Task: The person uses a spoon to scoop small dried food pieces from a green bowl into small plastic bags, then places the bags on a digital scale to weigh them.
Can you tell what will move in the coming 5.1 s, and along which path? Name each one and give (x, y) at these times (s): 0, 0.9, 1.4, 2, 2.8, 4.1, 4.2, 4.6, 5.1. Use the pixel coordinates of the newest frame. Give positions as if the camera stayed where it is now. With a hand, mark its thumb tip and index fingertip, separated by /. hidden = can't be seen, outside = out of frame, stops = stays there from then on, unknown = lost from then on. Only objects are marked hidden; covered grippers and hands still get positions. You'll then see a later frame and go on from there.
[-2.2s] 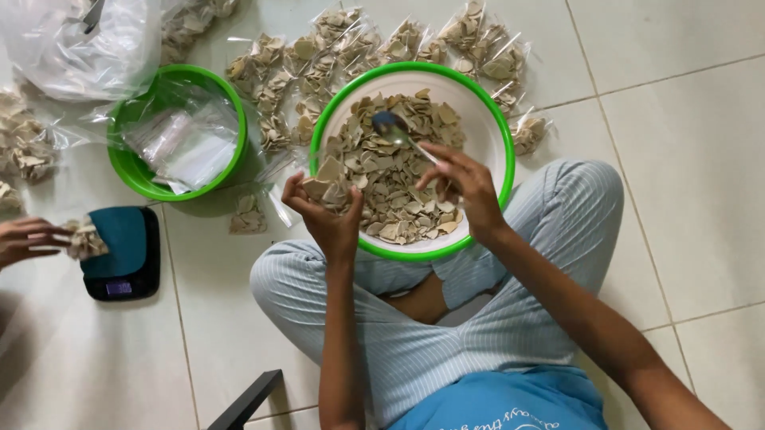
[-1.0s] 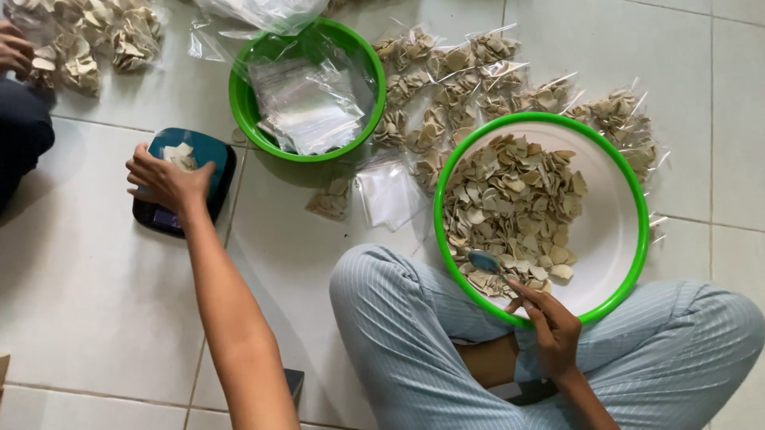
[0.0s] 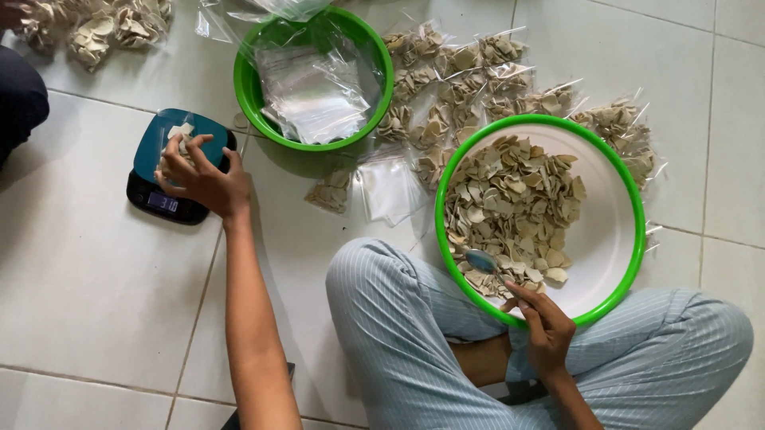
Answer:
metal spoon: (501, 277) (503, 278) (527, 274) (712, 242) outside (689, 270) (690, 265) (721, 269) (741, 270)
small plastic bag of dried pieces: (180, 145) (184, 147) (297, 113) (558, 232) (619, 283) (610, 291) (611, 289) (611, 285) (613, 298)
left hand: (221, 153)/(209, 145) (197, 155)/(175, 155) (313, 116)/(282, 107) (561, 246)/(559, 206) (622, 296)/(641, 260) (606, 304)/(628, 269) (598, 298)/(628, 267) (597, 293)/(623, 263) (625, 313)/(618, 276)
right hand: (524, 301)/(512, 281) (525, 303)/(513, 285) (548, 296)/(536, 293) outside/(716, 272) outside (761, 202)/(726, 251) outside/(720, 251) outside/(749, 259) outside/(764, 266)

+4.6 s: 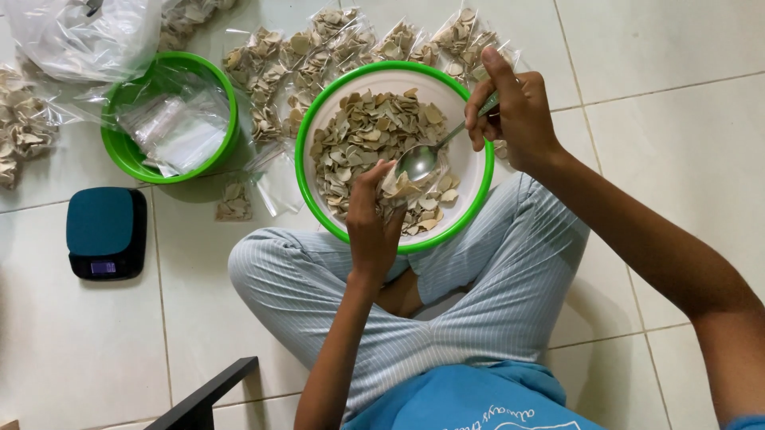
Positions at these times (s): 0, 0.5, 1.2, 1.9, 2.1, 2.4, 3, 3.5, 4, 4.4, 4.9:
metal spoon: (447, 140) (447, 135) (433, 175) (427, 167) (428, 166) (428, 167) (430, 165) (475, 133) (448, 140) (449, 153) (434, 172)
small plastic bag of dried pieces: (400, 188) (400, 197) (400, 198) (399, 203) (398, 203) (402, 204) (394, 201) (381, 196) (358, 195) (350, 204) (357, 213)
left hand: (401, 198)/(390, 166) (417, 205)/(394, 178) (414, 198)/(395, 168) (422, 198)/(391, 163) (422, 197)/(389, 164) (418, 196)/(383, 167) (421, 194)/(373, 162) (405, 195)/(363, 167) (378, 193)/(346, 174) (371, 203)/(334, 187) (379, 208)/(342, 191)
right hand: (487, 52)/(467, 122) (510, 58)/(475, 123) (445, 140)/(450, 187) (418, 135)/(441, 174) (413, 130)/(438, 167) (406, 110)/(426, 158) (482, 91)/(455, 158) (591, 74)/(525, 137) (528, 77)/(485, 134) (441, 130)/(464, 162) (421, 145)/(435, 169)

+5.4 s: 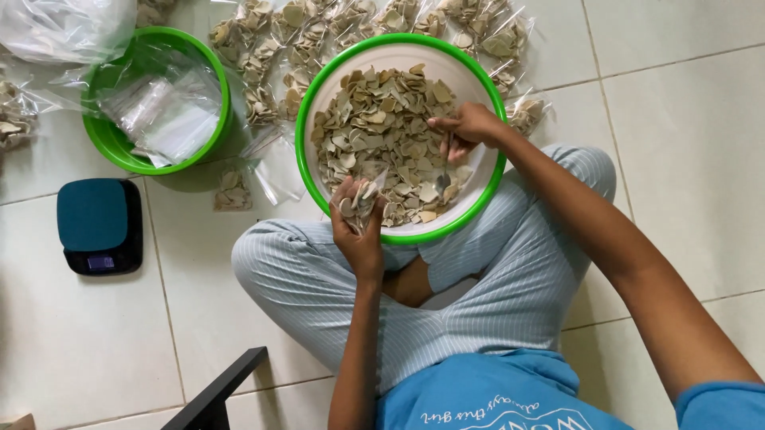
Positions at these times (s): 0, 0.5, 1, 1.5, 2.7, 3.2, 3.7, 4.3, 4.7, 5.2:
metal spoon: (447, 167) (445, 151) (434, 164) (431, 149) (416, 218) (402, 222) (400, 222) (402, 225) (406, 225) (412, 218)
small plastic bag of dried pieces: (360, 202) (362, 203) (361, 203) (362, 202) (93, 219) (99, 217) (94, 209) (94, 209) (88, 219) (71, 195)
left hand: (384, 198)/(344, 180) (385, 200)/(346, 182) (384, 201)/(345, 182) (385, 199)/(347, 180) (114, 201)/(61, 215) (124, 214)/(77, 224) (134, 195)/(48, 227) (136, 193)/(44, 219) (67, 208)/(80, 219) (56, 196)/(52, 193)
right hand: (429, 122)/(445, 148) (432, 92)/(441, 127) (422, 120)/(430, 152) (428, 87)/(431, 131) (432, 190)/(431, 223) (413, 205)/(424, 235) (412, 210)/(423, 233) (413, 214)/(425, 234) (417, 213)/(427, 235) (419, 211)/(431, 224)

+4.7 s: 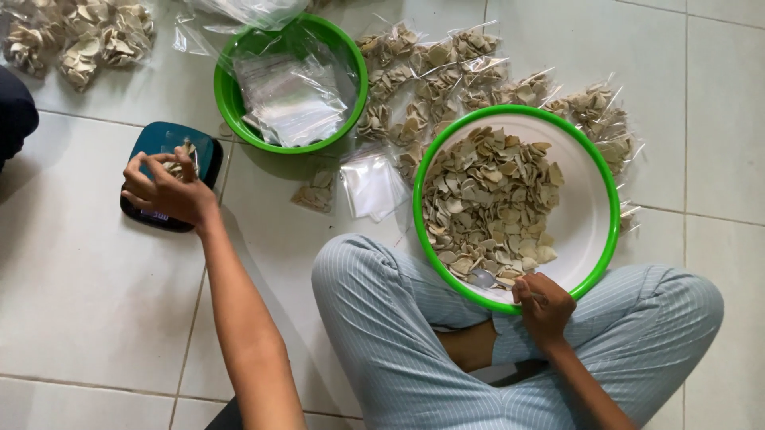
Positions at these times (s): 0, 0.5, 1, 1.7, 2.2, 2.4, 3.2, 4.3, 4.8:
metal spoon: (501, 284) (508, 280) (531, 277) (525, 279) (520, 280) (527, 279) (558, 272) (612, 312) (607, 301)
small plastic bag of dried pieces: (179, 164) (182, 136) (482, 8) (568, 60) (560, 72) stops
empty clear plastic bag: hidden hidden hidden hidden hidden hidden (353, 172) (376, 161) (486, 213)
left hand: (171, 147)/(171, 161) (176, 134)/(165, 127) (485, 10)/outside (589, 73)/(572, 49) (498, 47)/(504, 46) (348, 153)/(349, 146) (342, 178)/(333, 170) (355, 178)/(357, 116) (495, 208)/(461, 151)
right hand: (523, 278)/(516, 302) (523, 276)/(520, 291) (531, 277)/(536, 294) (508, 278)/(508, 297) (520, 273)/(523, 297) (539, 272)/(524, 285) (642, 277)/(564, 287) (687, 302)/(593, 305) (625, 245)/(598, 240)

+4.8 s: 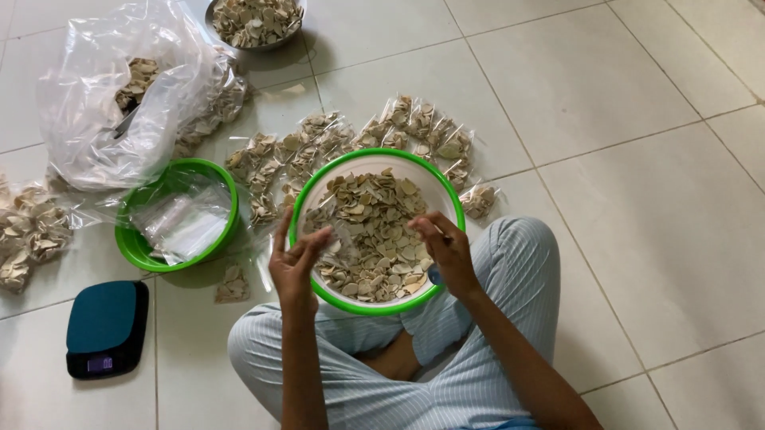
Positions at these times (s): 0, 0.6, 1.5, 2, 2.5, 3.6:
metal spoon: (436, 265) (413, 277) (412, 305) (404, 311) hidden (406, 254)
empty clear plastic bag: (325, 242) (372, 255) (363, 279) (369, 277) (352, 263) (330, 282)
left hand: (323, 236)/(287, 209) (363, 266)/(358, 242) (344, 265)/(346, 262) (356, 272)/(367, 259) (329, 255)/(344, 251) (314, 274)/(319, 285)
right hand: (422, 220)/(410, 225) (376, 264)/(359, 231) (379, 272)/(379, 273) (386, 302)/(356, 283) (376, 287)/(340, 265) (414, 246)/(409, 248)

